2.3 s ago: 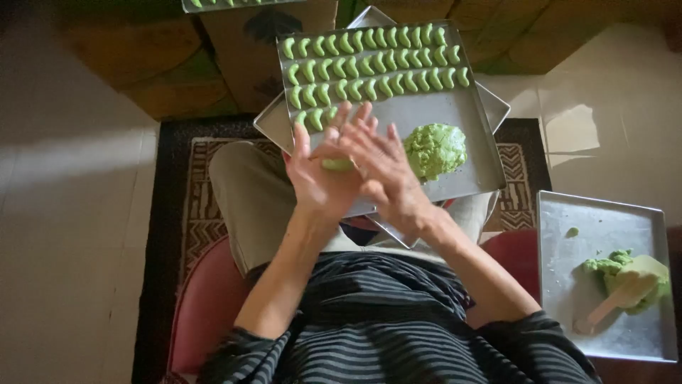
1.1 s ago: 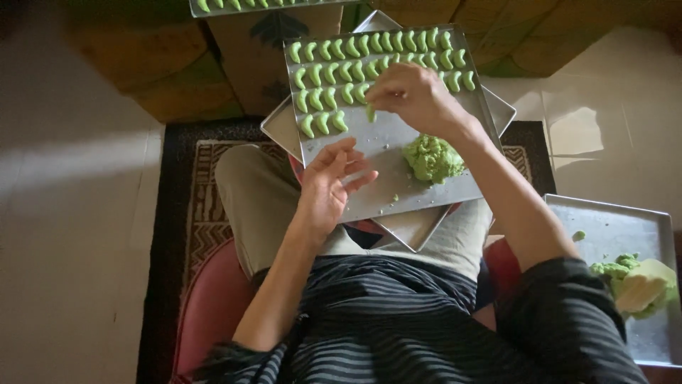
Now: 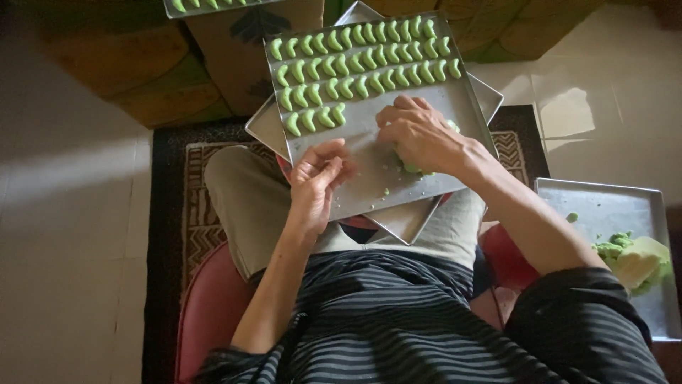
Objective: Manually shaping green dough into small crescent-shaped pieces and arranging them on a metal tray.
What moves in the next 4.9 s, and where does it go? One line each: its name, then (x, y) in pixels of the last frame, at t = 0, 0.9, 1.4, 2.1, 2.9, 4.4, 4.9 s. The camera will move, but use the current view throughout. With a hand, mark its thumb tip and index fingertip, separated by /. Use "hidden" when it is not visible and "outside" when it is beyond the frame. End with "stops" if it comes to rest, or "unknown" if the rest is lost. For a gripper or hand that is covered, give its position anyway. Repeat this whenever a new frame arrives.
large lump of green dough: (422, 151) (400, 155) (401, 159) (433, 153) stops
small green dough crescent: hidden hidden hidden (410, 122) (411, 132) (403, 147) (401, 157)
left hand: (339, 158)/(340, 141) (333, 160)/(335, 148) (332, 161)/(335, 147) (361, 152)/(367, 135) (402, 128)/(405, 119) (401, 143)/(410, 138) (397, 147)/(407, 142)
right hand: (392, 133)/(380, 144) (397, 151)/(397, 142) (396, 158)/(396, 156) (412, 120)/(407, 105) (420, 125)/(422, 116) (405, 141)/(402, 136) (401, 152)/(396, 140)

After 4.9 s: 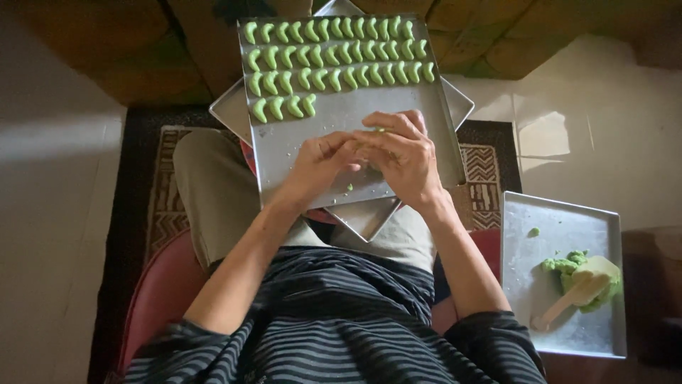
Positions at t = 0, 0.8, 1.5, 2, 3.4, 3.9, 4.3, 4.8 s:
small green dough crescent: (360, 153) (330, 156) hidden hidden (337, 138) (333, 136) (325, 102) (319, 106)
left hand: (357, 142)/(369, 139) (303, 102)/(352, 88) (278, 91)/(328, 73) (287, 103)/(344, 86) (316, 115)/(355, 120) (320, 137)/(333, 143) (315, 154)/(316, 152) (307, 152)/(311, 145)
right hand: (360, 147)/(354, 134) (329, 178)/(325, 141) (338, 222)/(314, 161) (342, 221)/(317, 150) (349, 140)/(345, 126) (338, 140)/(337, 122) (329, 99)/(328, 92) (319, 102)/(317, 96)

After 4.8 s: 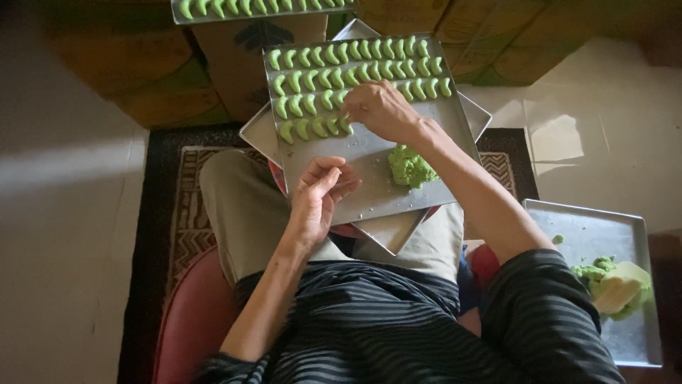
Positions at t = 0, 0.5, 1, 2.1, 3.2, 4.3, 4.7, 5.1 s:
left hand: (338, 170)/(341, 163) (341, 169)/(348, 163) (343, 173)/(348, 165) (381, 167)/(382, 146) (347, 148)/(382, 146) (288, 125)/(338, 102) (308, 133)/(358, 116) (302, 133)/(354, 115)
right hand: (345, 121)/(342, 115) (402, 143)/(400, 138) (406, 159)/(401, 157) (385, 159)/(385, 150) (374, 167)/(370, 157) (353, 248)/(332, 185) (349, 248)/(333, 177) (345, 262)/(325, 184)

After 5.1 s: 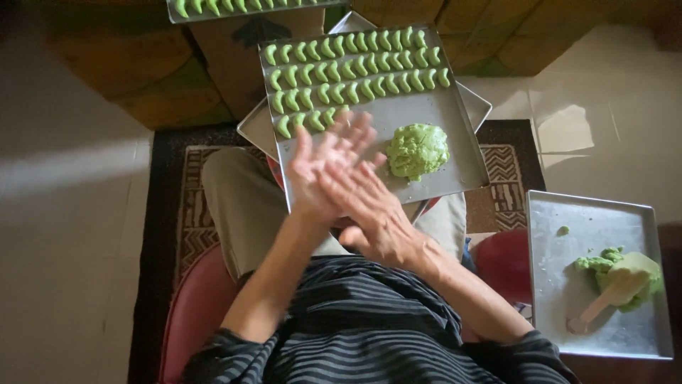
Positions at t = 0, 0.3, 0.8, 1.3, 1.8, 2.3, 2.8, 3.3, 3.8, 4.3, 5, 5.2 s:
large lump of green dough: (418, 150) (418, 150) (418, 150) (418, 150) (418, 150) (418, 150) (414, 159) (416, 153) (387, 159) (357, 169) (361, 175) (364, 174)
small green dough crescent: hidden (335, 175) (353, 155) (358, 152) (362, 112) (356, 114) stops
left hand: (295, 125)/(348, 106) (304, 128)/(351, 111) (330, 139)/(365, 141) (350, 153)/(361, 158) (320, 160)/(336, 152) (319, 158)/(334, 150) (321, 159)/(335, 152) (324, 161)/(334, 152) (340, 166)/(337, 143) (350, 178)/(352, 148) (356, 183)/(358, 162) (359, 185)/(359, 161)
right hand: (337, 253)/(317, 176) (353, 209)/(328, 153) (363, 158)/(361, 144) (364, 154)/(363, 142) (358, 105)/(360, 103) (357, 105)/(353, 104) (401, 186)/(389, 137) (409, 171)/(400, 136) (379, 171)/(372, 130) (363, 173)/(361, 145) (373, 168)/(371, 160) (384, 164)/(382, 154)

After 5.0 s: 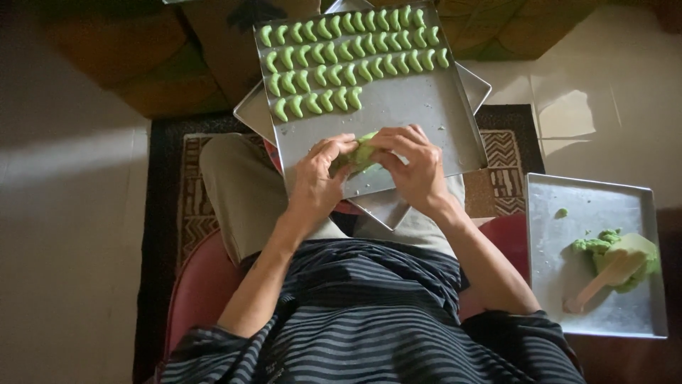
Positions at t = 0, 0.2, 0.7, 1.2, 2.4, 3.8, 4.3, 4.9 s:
large lump of green dough: (359, 154) (362, 155) (365, 165) (365, 169) (405, 175) stops
small green dough crescent: hidden hidden hidden hidden (369, 135) (369, 142) (358, 142) (345, 162)
left hand: (355, 167)/(356, 145) (357, 169)/(358, 144) (367, 140)/(375, 130) (382, 141)/(375, 125) (372, 137)/(370, 124) (365, 148)/(371, 145) (354, 140)/(360, 128) (311, 98)/(358, 78)
right hand: (371, 151)/(369, 142) (383, 147)/(381, 136) (380, 143)/(381, 137) (368, 144)/(375, 130) (379, 137)/(379, 129) (369, 150)/(368, 140) (377, 142)/(374, 132) (350, 203)/(338, 147)

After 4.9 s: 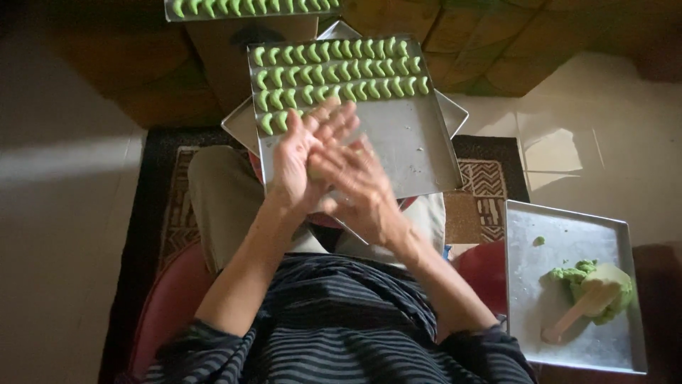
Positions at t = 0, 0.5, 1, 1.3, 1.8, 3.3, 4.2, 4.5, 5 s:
small green dough crescent: (315, 171) hidden hidden hidden hidden (350, 143) (351, 113) (345, 113) (343, 111)
left hand: (286, 109)/(334, 95) (298, 110)/(353, 99) (262, 100)/(319, 76) (265, 99)/(320, 74) (275, 105)/(336, 84) (338, 141)/(349, 144) (283, 144)/(287, 128) (280, 146)/(285, 131) (303, 158)/(303, 135)
right hand: (316, 210)/(309, 156) (324, 224)/(316, 151) (332, 229)/(317, 165) (338, 222)/(318, 168) (333, 230)/(317, 168) (351, 146)/(350, 127) (352, 108)/(350, 103) (349, 109)/(348, 103) (343, 158)/(339, 140)

